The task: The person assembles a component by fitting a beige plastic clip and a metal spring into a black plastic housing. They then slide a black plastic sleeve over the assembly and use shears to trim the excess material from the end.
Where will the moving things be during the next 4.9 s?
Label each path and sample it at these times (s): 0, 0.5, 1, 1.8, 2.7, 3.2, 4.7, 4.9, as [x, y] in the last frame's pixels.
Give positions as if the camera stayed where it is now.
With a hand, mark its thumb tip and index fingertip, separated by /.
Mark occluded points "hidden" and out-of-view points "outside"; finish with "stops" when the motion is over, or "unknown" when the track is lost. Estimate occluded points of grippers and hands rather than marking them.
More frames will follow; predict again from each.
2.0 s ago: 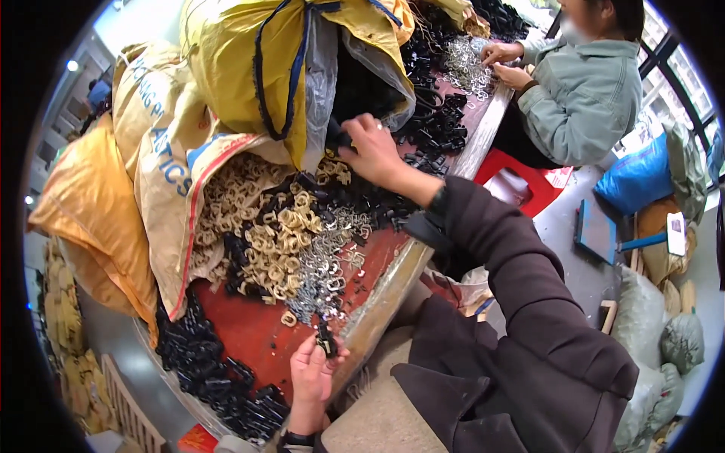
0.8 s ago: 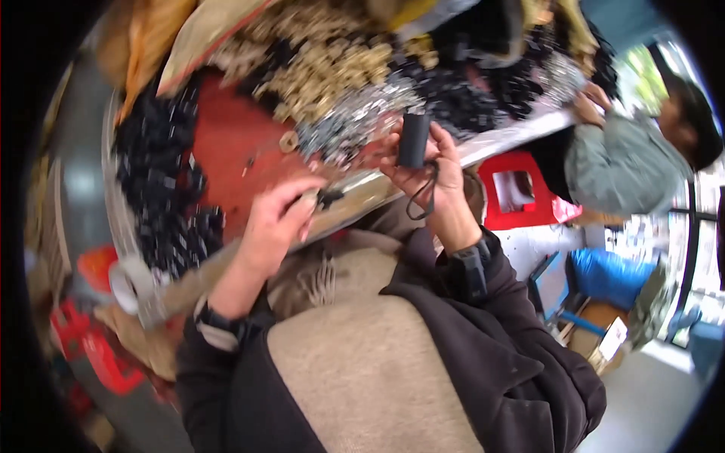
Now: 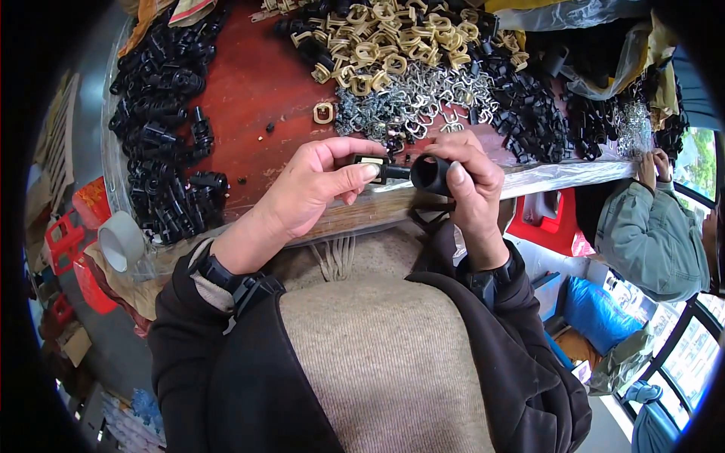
black plastic housing with beige clip: [379, 171] [369, 201] [362, 207] [367, 198] [370, 158] hidden hidden hidden
black plastic sleeve with strap: [432, 174] [412, 228] [387, 222] [397, 212] [405, 179] [401, 229] [482, 243] [491, 257]
left hand: [374, 170]/[385, 152] [355, 201]/[367, 186] [355, 204]/[372, 192] [370, 188]/[382, 184] [378, 161]/[385, 130] [382, 190]/[391, 157] [412, 203]/[413, 177] [427, 196]/[430, 170]
right hand: [424, 185]/[429, 139] [390, 247]/[414, 176] [381, 234]/[386, 225] [390, 228]/[405, 219] [401, 192]/[383, 143] [376, 265]/[364, 172] [539, 210]/[466, 183] [543, 224]/[473, 198]

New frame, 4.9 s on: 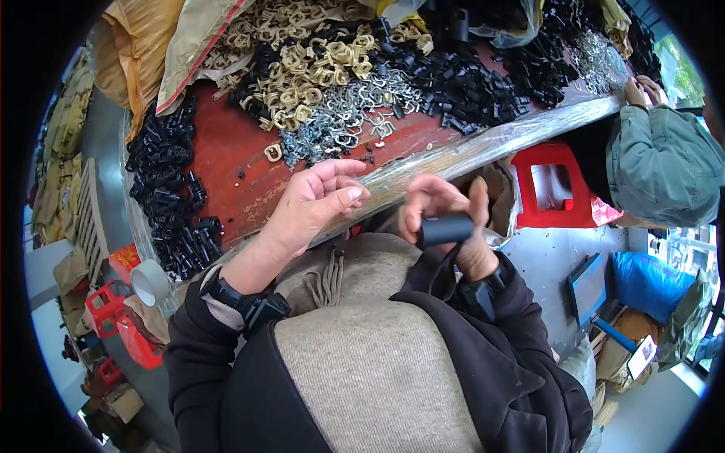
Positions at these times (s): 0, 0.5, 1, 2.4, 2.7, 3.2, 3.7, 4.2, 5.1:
black plastic sleeve with strap: [446, 230] [489, 223] hidden hidden hidden hidden hidden hidden hidden
beige plastic clip: [273, 152] [273, 152] [273, 152] [255, 126] [250, 162] [248, 220] stops
left hand: [356, 189]/[364, 168] [297, 184]/[305, 165] [246, 212]/[248, 190] [243, 225]/[247, 204] [264, 183]/[268, 162] [276, 135]/[280, 123] [267, 135]/[268, 125] [272, 130]/[272, 119] [267, 138]/[268, 129]
right hand: [492, 178]/[408, 178] [528, 187]/[463, 169] [458, 215]/[457, 209] [288, 127]/[290, 124] [294, 116]/[288, 111] [344, 115]/[340, 104] [358, 143]/[356, 134] [370, 159]/[369, 148] [362, 168]/[370, 160]

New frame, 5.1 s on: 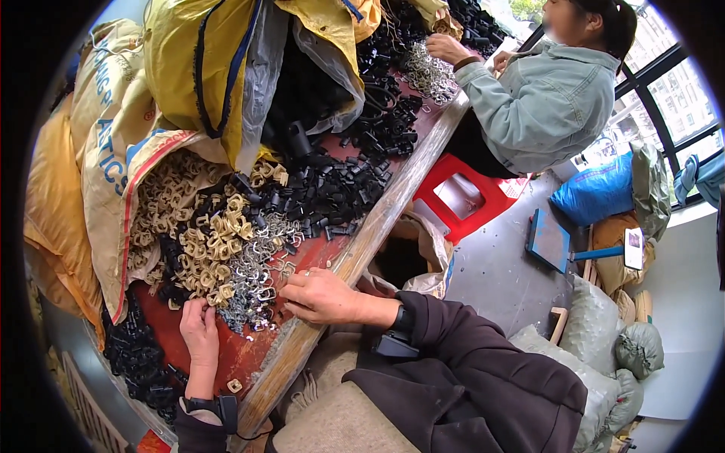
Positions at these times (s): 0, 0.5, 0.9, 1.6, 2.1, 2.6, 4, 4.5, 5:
black plastic housing: hidden hidden hidden hidden hidden hidden [201, 377] [258, 334] [271, 354]
small metal spring: hidden hidden hidden hidden [262, 360] [264, 351] [265, 327] [264, 338] hidden
left hand: [210, 312]/[207, 305] [217, 316]/[216, 310] [223, 323]/[221, 318] [230, 319]/[234, 322] [256, 356]/[265, 368] [242, 359]/[247, 364] [197, 386]/[195, 375] [245, 340]/[257, 327] [263, 359]/[275, 346]
right hand: [291, 307]/[293, 297] [291, 297]/[292, 288] [291, 300]/[288, 291] [278, 314]/[273, 305] [271, 364]/[266, 363] [269, 353]/[267, 352] [269, 329]/[269, 327] [274, 334]/[263, 334] [285, 357]/[275, 357]

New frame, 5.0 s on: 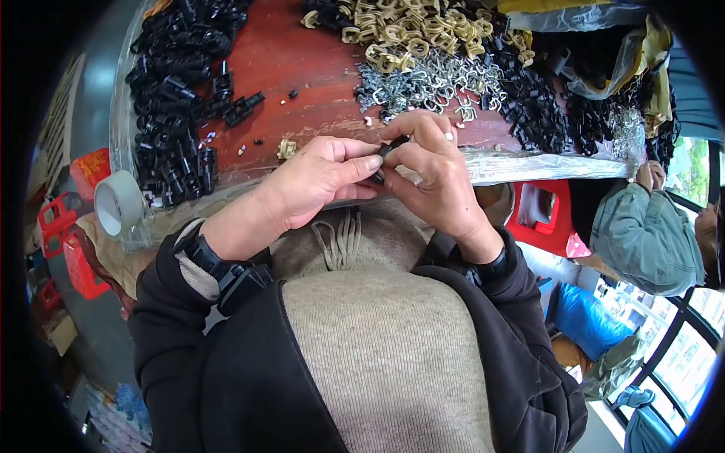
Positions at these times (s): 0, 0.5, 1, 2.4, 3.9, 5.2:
black plastic housing: [385, 159] [288, 144] [251, 147] [357, 130] [380, 139] [398, 135]
bent metal clip: hidden hidden hidden [457, 107] [404, 134] [396, 149]
left hand: [377, 153]/[391, 155] [271, 149]/[296, 142] [231, 154]/[254, 143] [335, 129]/[353, 124] [351, 139]/[378, 133] [383, 141]/[392, 139]
right hand: [392, 174]/[395, 165] [326, 158]/[324, 135] [307, 143]/[301, 131] [463, 112]/[469, 110] [400, 146]/[410, 143] [395, 154]/[406, 149]

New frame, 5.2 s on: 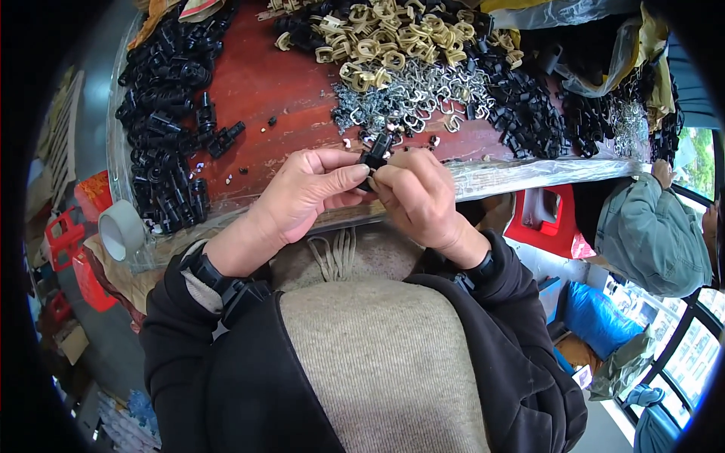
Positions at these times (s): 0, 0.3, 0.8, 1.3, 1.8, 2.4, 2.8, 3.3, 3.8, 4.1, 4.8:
black plastic housing: [375, 159] [365, 170] [324, 151] [343, 158] [383, 160] [330, 171] [348, 163] [379, 153] [341, 178] [351, 195] [388, 166]
beige plastic clip: hidden hidden [389, 77] [412, 110] [391, 165] [333, 180] [350, 172] [378, 165] [335, 179] [349, 176] [381, 170]
small black plastic button: hidden hidden hidden hidden hidden hidden [473, 112] [392, 173] [348, 184] hidden hidden
left hand: [359, 166]/[371, 161] [349, 180]/[361, 170] [308, 162]/[326, 156] [329, 167]/[342, 159] [367, 167]/[375, 157] [318, 178]/[332, 170] [339, 172]/[349, 163] [370, 167]/[371, 152] [329, 185]/[341, 177] [336, 190]/[353, 189] [372, 166]/[386, 167]
right hand: [373, 178]/[382, 173] [369, 187]/[381, 182] [391, 84]/[390, 69] [419, 101]/[409, 104] [401, 154]/[397, 162] [461, 114]/[466, 104] [467, 116]/[474, 123] [392, 184]/[386, 188] [346, 197]/[353, 175] [350, 213]/[350, 178] [535, 66]/[561, 61]

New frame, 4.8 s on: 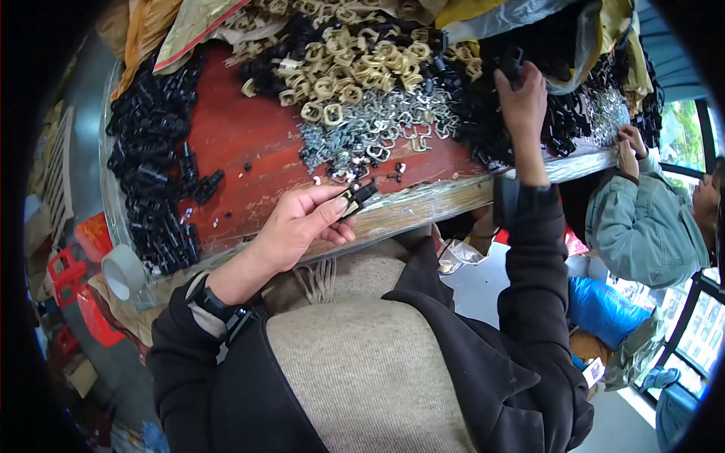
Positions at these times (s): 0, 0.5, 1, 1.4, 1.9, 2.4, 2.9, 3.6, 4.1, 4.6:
black plastic housing: [356, 198] [326, 217] [321, 237] [335, 214] [327, 222] [308, 226] [329, 196] [319, 220] [338, 200] [337, 206]
beige plastic clip: [349, 203] [318, 219] [314, 235] [328, 212] [327, 220] hidden hidden hidden hidden hidden
black plastic sleeve with strap: [513, 68] [496, 89] [361, 224] [394, 204] [368, 224] [347, 237] [367, 203] [360, 227] [382, 202] [382, 215]
left hand: [339, 201]/[355, 198] [317, 223]/[330, 206] [313, 239]/[323, 221] [330, 214]/[336, 200] [327, 225]/[333, 208] [314, 230]/[321, 214] [326, 189]/[339, 173] [305, 206]/[325, 197] [324, 187]/[339, 184] [331, 201]/[343, 188]
right hand: [499, 73]/[525, 63] [492, 103]/[508, 80] [380, 242]/[378, 196] [408, 223]/[404, 184] [383, 247]/[382, 202] [361, 261]/[365, 213] [375, 227]/[376, 184] [374, 246]/[377, 201] [388, 225]/[390, 183] [390, 241]/[393, 196]

